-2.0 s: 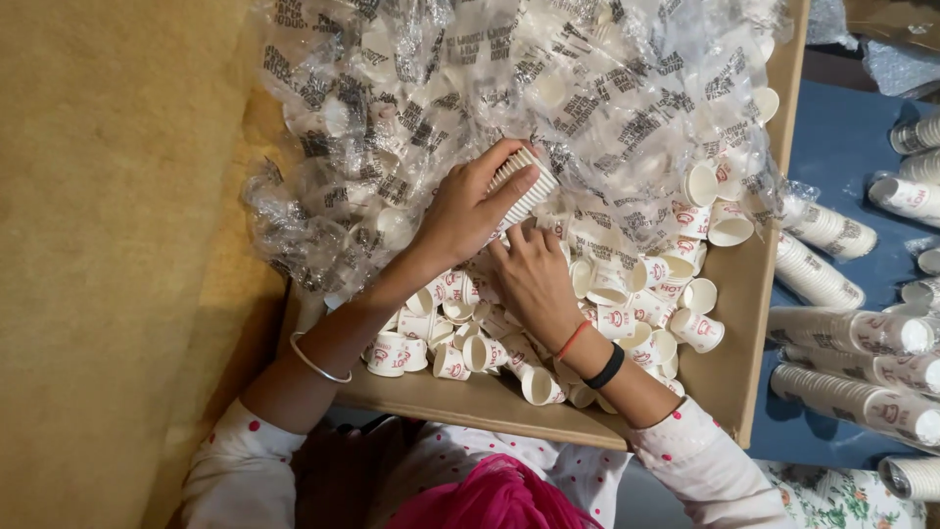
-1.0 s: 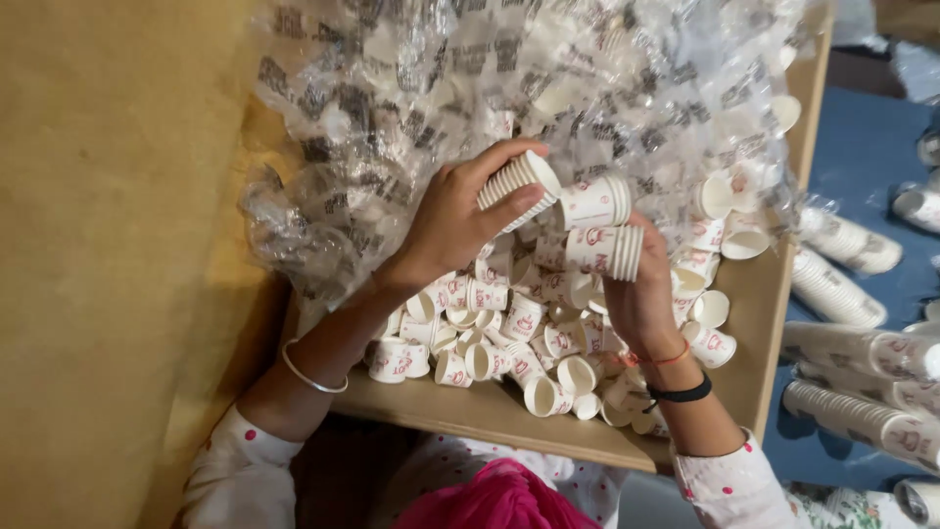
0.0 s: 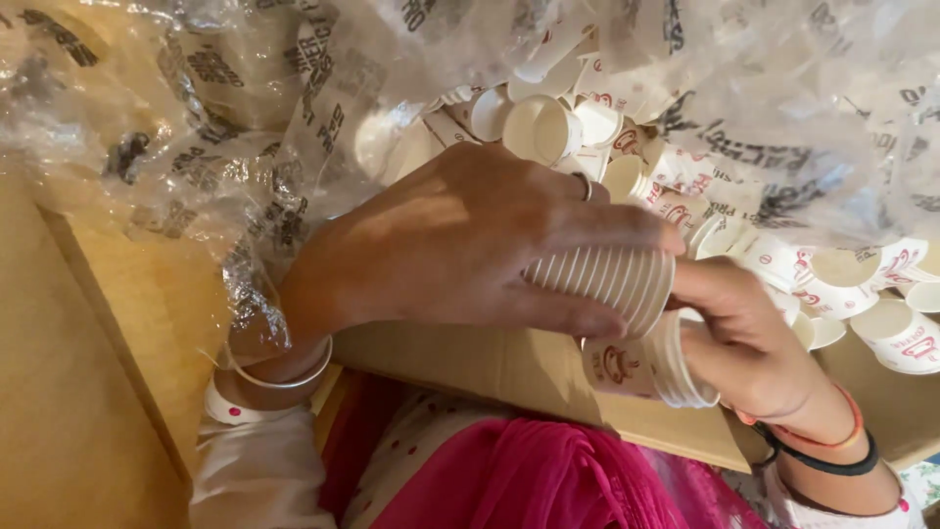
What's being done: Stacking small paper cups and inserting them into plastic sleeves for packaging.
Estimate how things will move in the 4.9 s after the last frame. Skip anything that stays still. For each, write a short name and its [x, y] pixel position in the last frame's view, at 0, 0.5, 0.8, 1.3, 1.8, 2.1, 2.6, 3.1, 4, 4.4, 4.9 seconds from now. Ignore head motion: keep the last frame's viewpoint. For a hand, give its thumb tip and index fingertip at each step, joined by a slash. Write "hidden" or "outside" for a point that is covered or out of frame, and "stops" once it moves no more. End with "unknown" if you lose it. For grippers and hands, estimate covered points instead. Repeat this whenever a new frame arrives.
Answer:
stack of white paper cups: [587, 279] [580, 255] [568, 284] [532, 204] [559, 177] [548, 160] [575, 238] [556, 190] [550, 236] [573, 183] [571, 181]
bunch of nested paper cups: [654, 360] [724, 264] [644, 287] hidden hidden hidden hidden hidden hidden hidden hidden
small white paper cup: hidden hidden hidden hidden [613, 226] [633, 240] [642, 315] [671, 265] hidden hidden hidden
left hand: [615, 322]/[668, 207] [602, 335]/[644, 182] [569, 359]/[681, 227] [521, 239]/[578, 151] [568, 234]/[628, 105] [553, 222]/[612, 115] [565, 297]/[669, 169] [594, 260]/[661, 143] [609, 299]/[735, 143] [626, 237]/[736, 92] [635, 182]/[719, 73]
right hand: [666, 331]/[621, 291] [736, 237]/[734, 191] [638, 252]/[618, 202] [583, 244]/[594, 189] [604, 242]/[636, 170] [632, 248]/[650, 162] [649, 325]/[654, 218] [679, 271]/[664, 240] [709, 247]/[650, 201] [496, 335]/[472, 271] [579, 254]/[556, 214]

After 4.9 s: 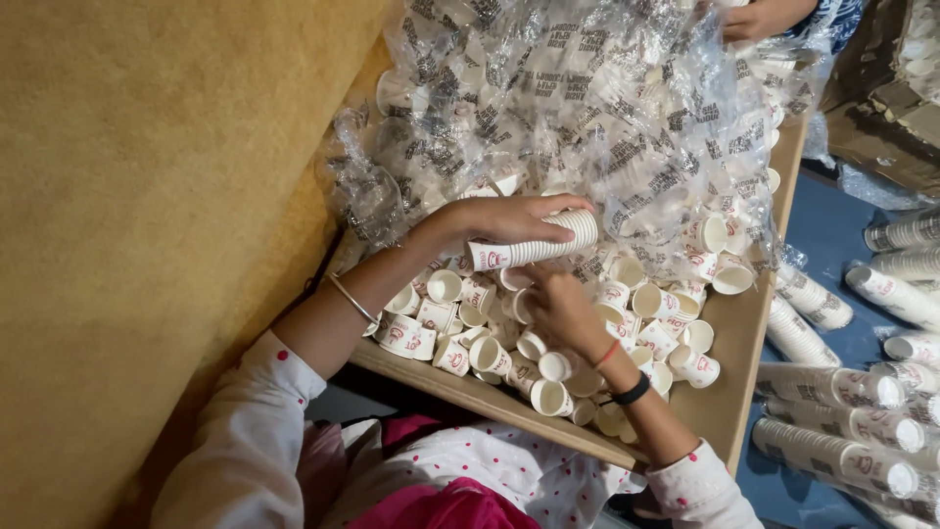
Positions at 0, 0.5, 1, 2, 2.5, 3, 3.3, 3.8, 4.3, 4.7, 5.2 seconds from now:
stack of white paper cups: [535, 242] [547, 226] [539, 241] [544, 263] [575, 234] [592, 246] [672, 212] [728, 198] [673, 226] [677, 224] [690, 227]
clear printed plastic sleeve: hidden hidden hidden hidden hidden hidden [578, 257] [577, 263] [539, 285] [539, 293] [551, 296]
few red-printed paper cups: hidden [617, 261] [647, 245] hidden hidden hidden hidden hidden hidden hidden hidden
left hand: [568, 234]/[592, 202] [584, 212]/[609, 179] [581, 236]/[609, 203] [567, 282]/[614, 228] [594, 227]/[603, 196] [604, 230]/[605, 198] [592, 195]/[601, 211] [595, 201]/[598, 220] [571, 230]/[570, 236] [539, 259]/[547, 264] [553, 266]/[575, 266]
right hand: [533, 297]/[521, 271] [632, 255]/[602, 258] [654, 246]/[623, 244] [604, 266]/[590, 257] [552, 280]/[653, 217] [553, 283]/[677, 218] [617, 258]/[736, 223] [652, 262]/[844, 180] [620, 258]/[763, 218] [614, 252]/[773, 245] [623, 253]/[785, 263]

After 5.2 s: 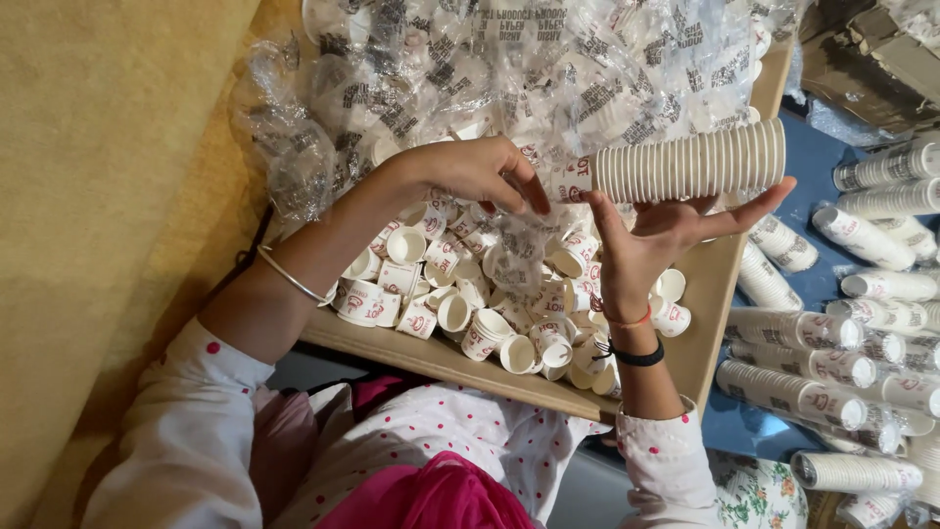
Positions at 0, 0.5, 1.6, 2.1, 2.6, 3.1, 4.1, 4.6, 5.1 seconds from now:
stack of white paper cups: [671, 165] [660, 164] [584, 185] [559, 183] [556, 212] [546, 216] [547, 198] [535, 209] [545, 227]
clear printed plastic sleeve: [517, 247] [525, 240] [518, 246] [515, 249] [511, 247] [522, 233] [525, 213] [519, 223] [538, 237]
left hand: [516, 214]/[542, 213] [530, 205]/[553, 198] [516, 230]/[561, 200] [514, 233]/[550, 199] [520, 244]/[556, 222] [529, 247]/[565, 209] [526, 217]/[575, 180] [535, 226]/[580, 201] [568, 178]/[566, 163]
right hand: [595, 198]/[776, 204] [585, 195]/[774, 201] [544, 222]/[639, 200] [534, 217]/[582, 191] [534, 225]/[569, 221] [530, 230]/[550, 230] [533, 232]/[537, 204] [527, 238]/[534, 223] [535, 220]/[582, 169]

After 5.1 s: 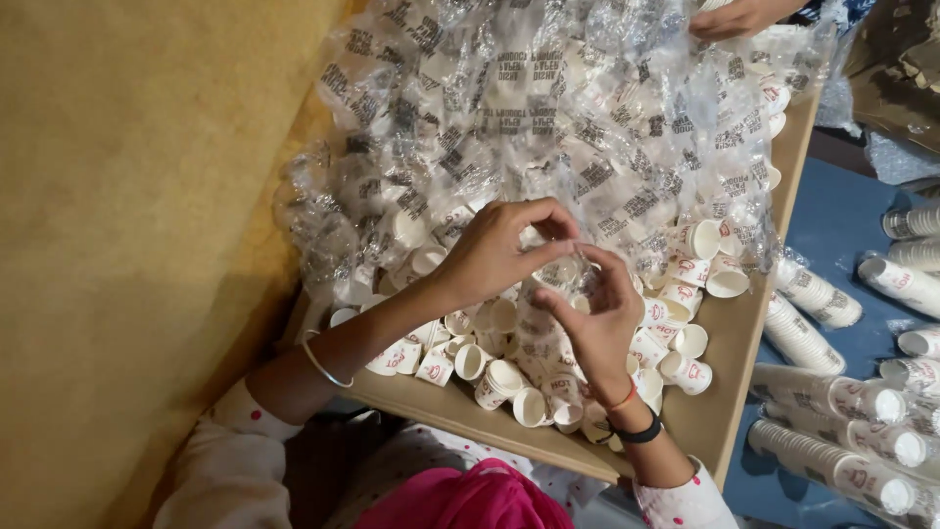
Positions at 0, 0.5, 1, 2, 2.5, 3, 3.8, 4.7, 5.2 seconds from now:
stack of white paper cups: [549, 301] [516, 339] [514, 314] [529, 341] [529, 366] [582, 268] [896, 501] [841, 478] hidden
clear printed plastic sleeve: [546, 306] [516, 339] [514, 314] [529, 341] [529, 366] [582, 268] [896, 501] [841, 478] hidden
left hand: [570, 257]/[569, 242] [573, 280]/[568, 238] [572, 306]/[569, 258] [556, 297]/[545, 287] [564, 315]/[552, 303] [537, 209]/[529, 222] [559, 181]/[592, 171] [544, 197]/[573, 205] [526, 222]/[548, 217]
right hand: [541, 293]/[587, 245] [562, 269]/[567, 267] [586, 262]/[592, 269] [568, 275]/[573, 264] [573, 287]/[568, 255] [597, 350]/[621, 300] outside [704, 396]/[723, 385] [490, 385]/[493, 300]

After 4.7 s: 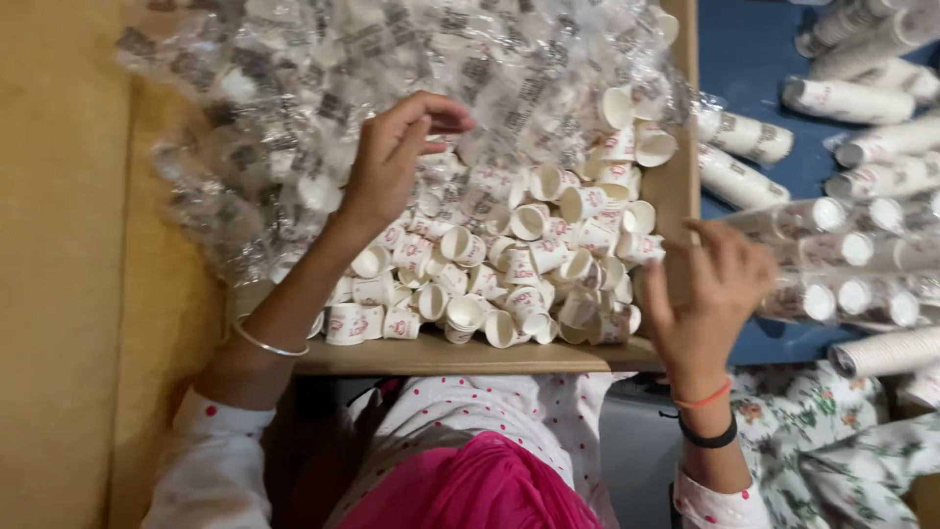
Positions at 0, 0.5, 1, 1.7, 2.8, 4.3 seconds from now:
stack of white paper cups: hidden hidden [440, 166] [424, 153] [429, 149] [432, 144]
left hand: [425, 114]/[459, 113] [430, 150]/[451, 138] [423, 143]/[434, 144] [455, 162]/[461, 152] [453, 165]/[447, 142] [457, 168]/[453, 126]
right hand: [647, 266]/[662, 249] [454, 325]/[432, 243] [446, 254]/[433, 220] [463, 228]/[445, 190] [405, 271]/[406, 232] [508, 211]/[480, 183]

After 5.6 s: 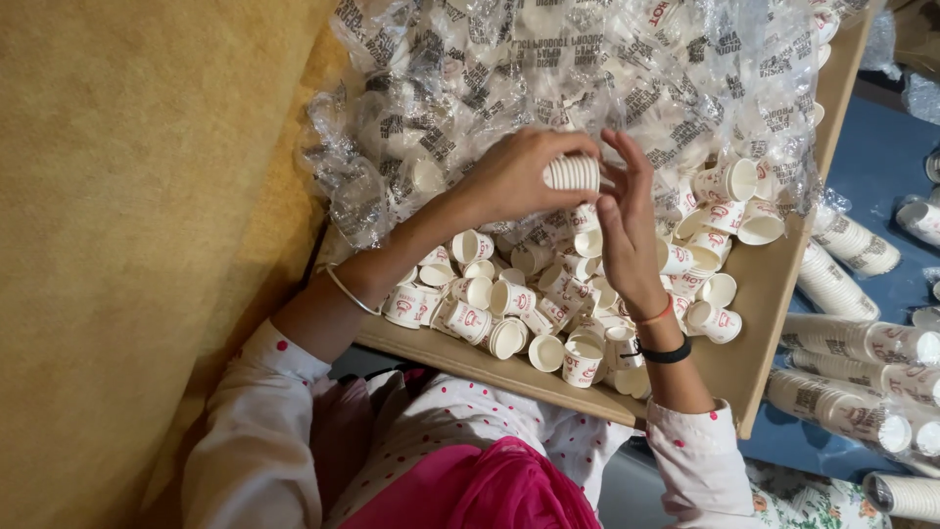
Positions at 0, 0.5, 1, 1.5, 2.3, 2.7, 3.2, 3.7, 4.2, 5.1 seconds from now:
stack of white paper cups: [570, 173] [558, 138] [559, 140] [561, 142] [562, 174] [568, 180] [565, 155] stops
bunch of nested paper cups: hidden hidden hidden hidden [622, 162] [592, 171] hidden hidden hidden hidden
left hand: [588, 205]/[595, 163] [586, 152]/[586, 128] [589, 155]/[588, 128] [590, 158]/[589, 129] [585, 162]/[585, 149] [592, 193]/[605, 147] [591, 171]/[595, 130] stops
right hand: [599, 199]/[616, 142] [533, 268]/[525, 257] [518, 253]/[505, 230] [531, 311]/[504, 290] [648, 172]/[665, 147] [614, 186]/[626, 159] [508, 309]/[490, 260] [511, 281]/[505, 268] [514, 299]/[513, 296] [604, 208]/[586, 211]

